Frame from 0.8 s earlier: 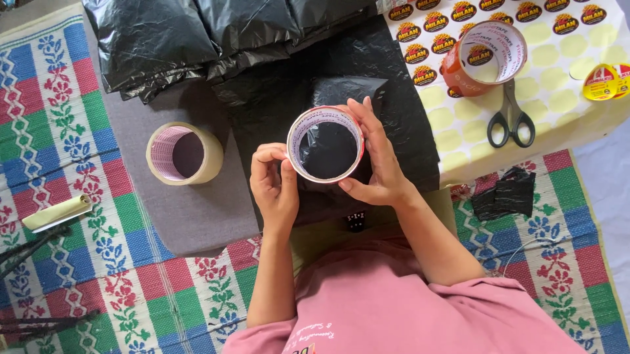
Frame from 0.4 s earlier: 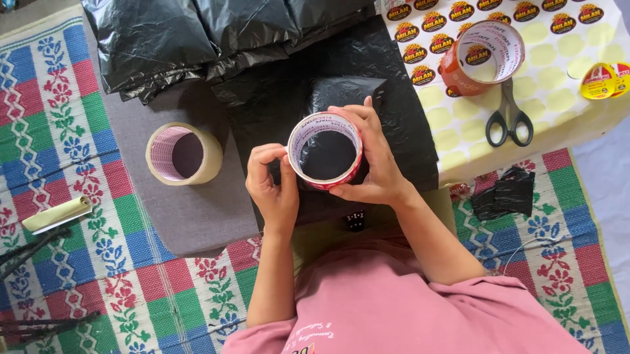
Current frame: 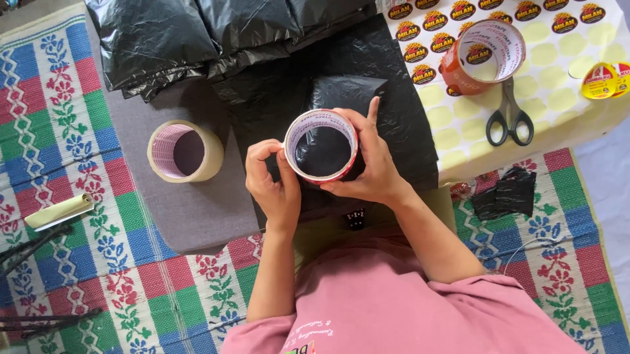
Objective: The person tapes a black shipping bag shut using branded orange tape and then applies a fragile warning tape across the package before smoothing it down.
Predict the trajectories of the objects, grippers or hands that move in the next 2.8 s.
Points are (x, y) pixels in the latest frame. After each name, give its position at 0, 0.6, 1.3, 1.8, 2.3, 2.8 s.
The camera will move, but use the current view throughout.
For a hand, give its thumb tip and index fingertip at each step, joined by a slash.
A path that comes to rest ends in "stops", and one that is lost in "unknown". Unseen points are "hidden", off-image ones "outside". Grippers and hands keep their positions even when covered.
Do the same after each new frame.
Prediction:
red fragile tape roll: (321, 147) (347, 122) (364, 147) (295, 235) (294, 212) (301, 215)
black plastic package: (343, 123) (343, 123) (343, 123) (348, 151) (359, 131) (364, 122)
left hand: (280, 149)/(280, 150) (291, 164)/(291, 165) (300, 187)/(292, 197) (264, 242)/(250, 241) (246, 240)/(235, 232) (252, 245)/(240, 234)
right hand: (319, 187)/(337, 116) (336, 161)/(385, 94) (366, 185)/(384, 97) (342, 184)/(333, 150) (377, 178)/(356, 146) (345, 153)/(367, 101)

